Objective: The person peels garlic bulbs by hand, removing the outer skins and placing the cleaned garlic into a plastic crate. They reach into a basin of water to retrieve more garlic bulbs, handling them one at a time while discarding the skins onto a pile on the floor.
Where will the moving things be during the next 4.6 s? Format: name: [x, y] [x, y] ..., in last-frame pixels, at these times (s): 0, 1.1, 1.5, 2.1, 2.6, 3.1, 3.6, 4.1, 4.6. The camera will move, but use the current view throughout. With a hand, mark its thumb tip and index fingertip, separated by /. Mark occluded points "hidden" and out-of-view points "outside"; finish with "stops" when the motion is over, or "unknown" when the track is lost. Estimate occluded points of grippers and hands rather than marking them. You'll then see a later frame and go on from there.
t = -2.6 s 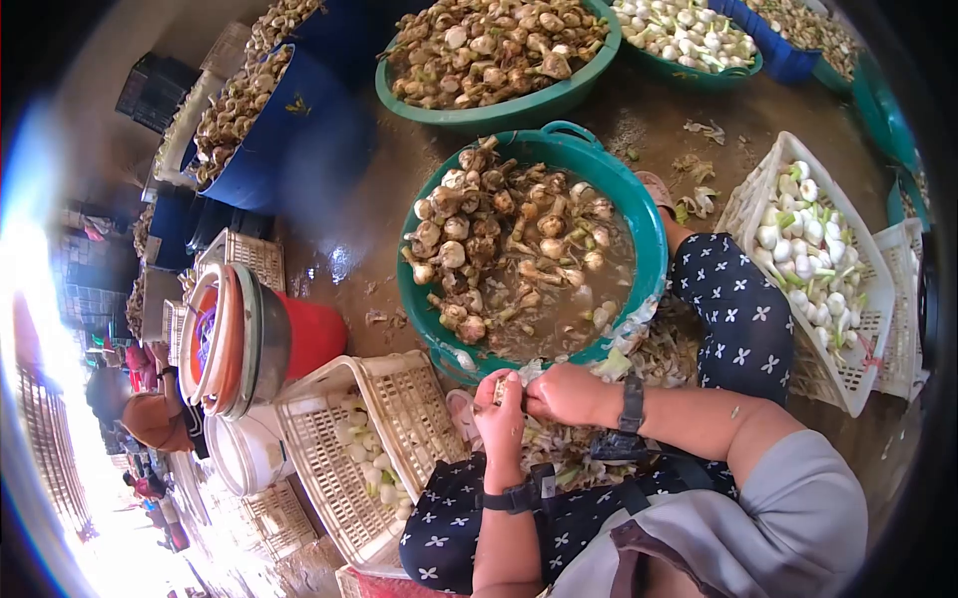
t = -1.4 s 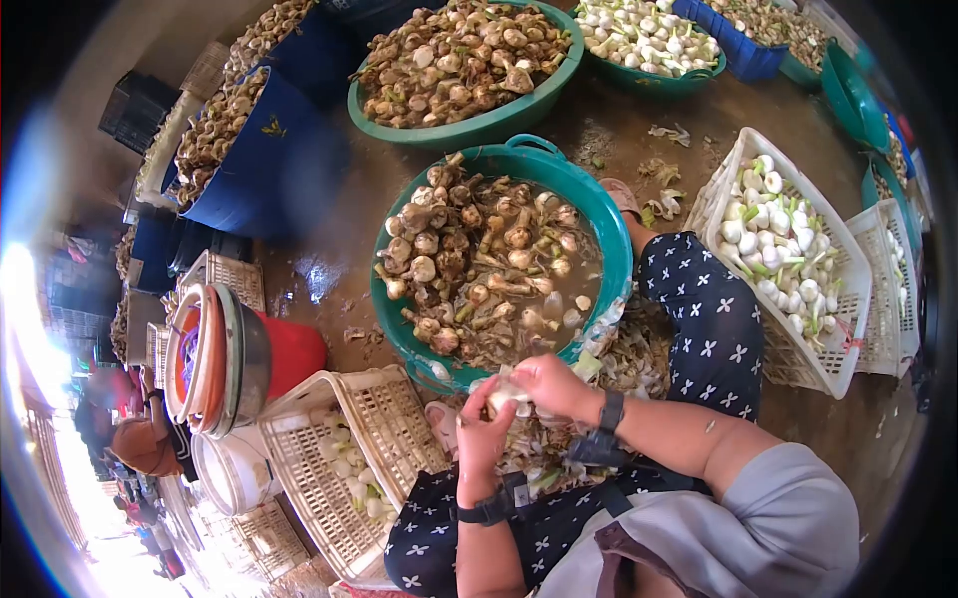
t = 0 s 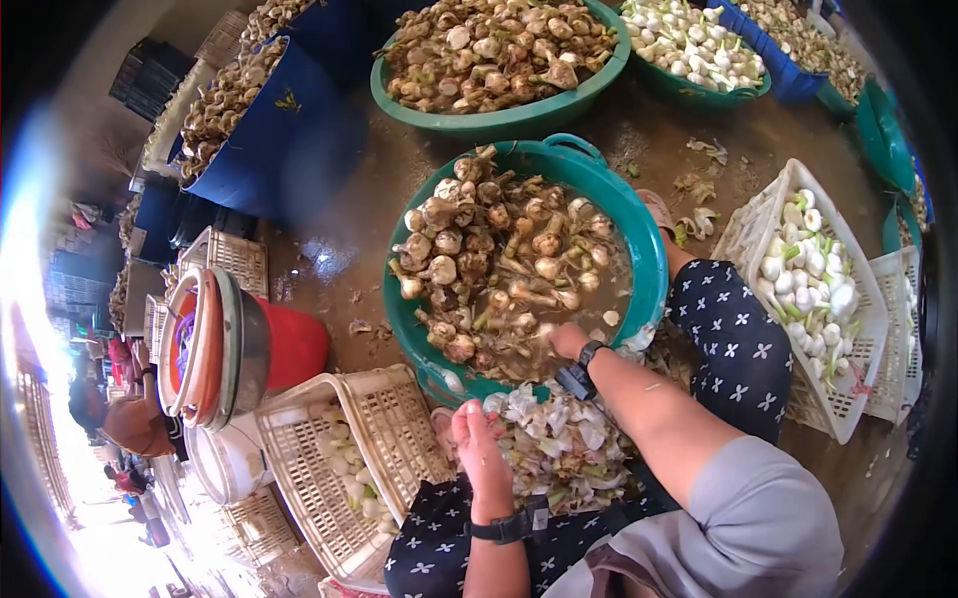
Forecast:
garlic bulb: [548, 332] [533, 391] [475, 439] hidden hidden hidden hidden hidden hidden
garlic bulb: hidden hidden hidden [495, 317] [477, 416] [487, 429] [496, 431] [525, 416] [469, 421]
left hand: [467, 403]/[477, 398] [532, 423]/[528, 401] [443, 417]/[467, 416] [409, 426]/[425, 422] [476, 399]/[470, 389] [462, 409]/[480, 403] [471, 413]/[493, 396] [536, 449]/[544, 425] [436, 427]/[457, 415]
right hand: [546, 333]/[556, 336] [537, 386]/[530, 400] [648, 355]/[627, 366] [502, 322]/[496, 316] [504, 417]/[512, 415] [519, 443]/[525, 437] [524, 413]/[520, 431] [537, 414]/[533, 415] [641, 386]/[625, 380]

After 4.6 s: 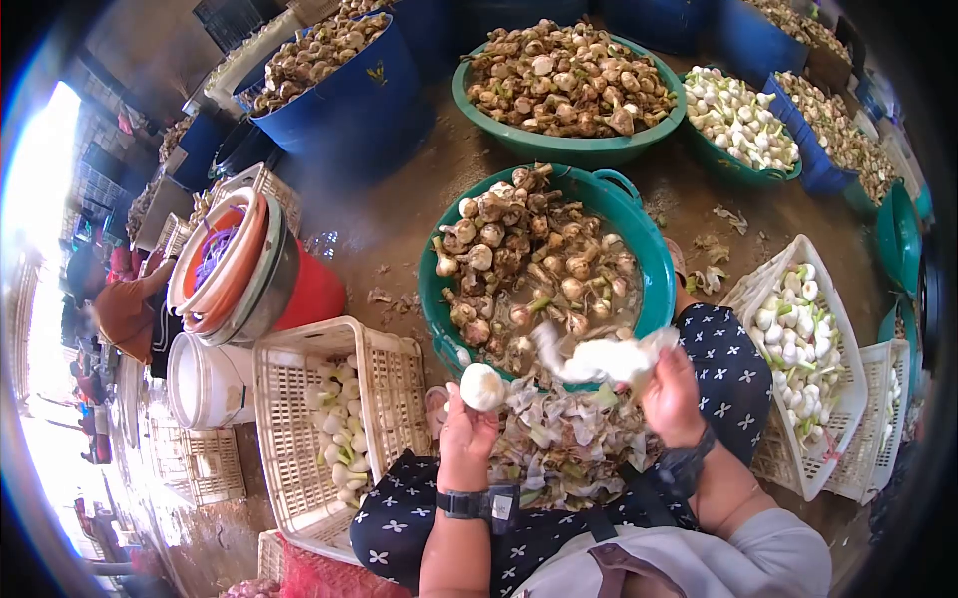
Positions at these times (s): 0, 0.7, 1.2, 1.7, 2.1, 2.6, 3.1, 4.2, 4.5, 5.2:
garlic bulb: [481, 386] [465, 401] [358, 437] hidden hidden hidden hidden hidden hidden hidden
garlic bulb: hidden hidden hidden [503, 344] [502, 389] [528, 397] [477, 372] [519, 403] [553, 400] [540, 404]
left hand: [449, 383]/[470, 378] [429, 379]/[449, 383] [347, 443]/[367, 417] [456, 375]/[456, 375] [505, 374]/[507, 387] [536, 402]/[537, 370] [460, 377]/[468, 372] [515, 383]/[521, 372] [545, 414]/[547, 381] [516, 381]/[546, 384]
right hand: [652, 351]/[640, 344] [554, 439]/[555, 428] [542, 398]/[555, 417] [501, 350]/[506, 344] [525, 400]/[531, 398] [541, 386]/[543, 394] [572, 410]/[564, 414] [538, 396]/[535, 398] [557, 381]/[551, 393] [600, 349]/[592, 356]

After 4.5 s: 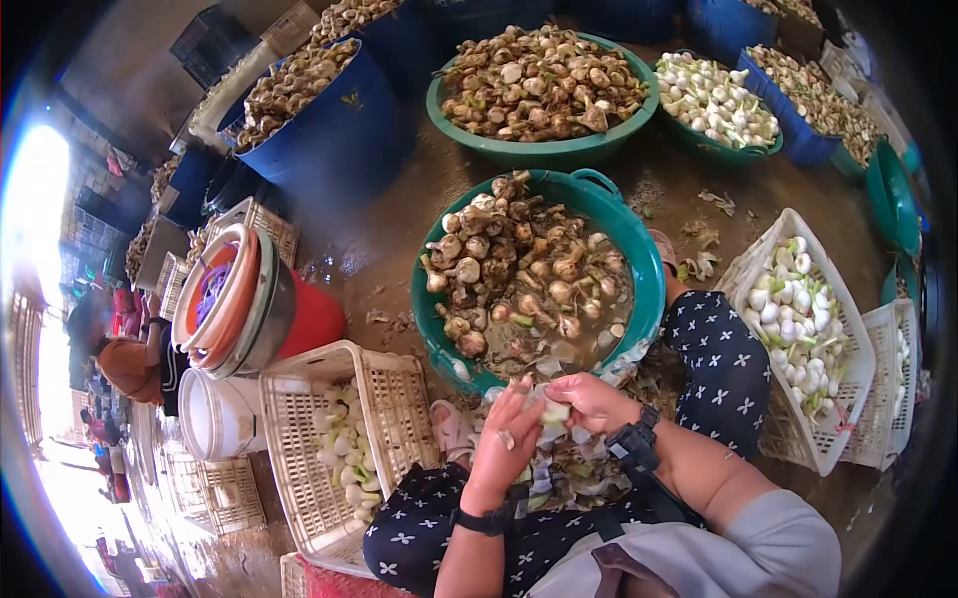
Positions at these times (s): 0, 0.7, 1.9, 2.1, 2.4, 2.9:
garlic bulb: [545, 404] [533, 408] [529, 375] [523, 394] [525, 446] [552, 409]
left hand: [538, 418]/[536, 386] [506, 388]/[537, 389] [521, 373]/[522, 359] [527, 391]/[512, 367] [545, 457]/[527, 421] [496, 414]/[499, 389]
right hand: [548, 385]/[542, 397] [584, 349]/[576, 358] [532, 385]/[526, 356] [532, 386]/[530, 374] [545, 379]/[546, 376] [562, 369]/[531, 397]

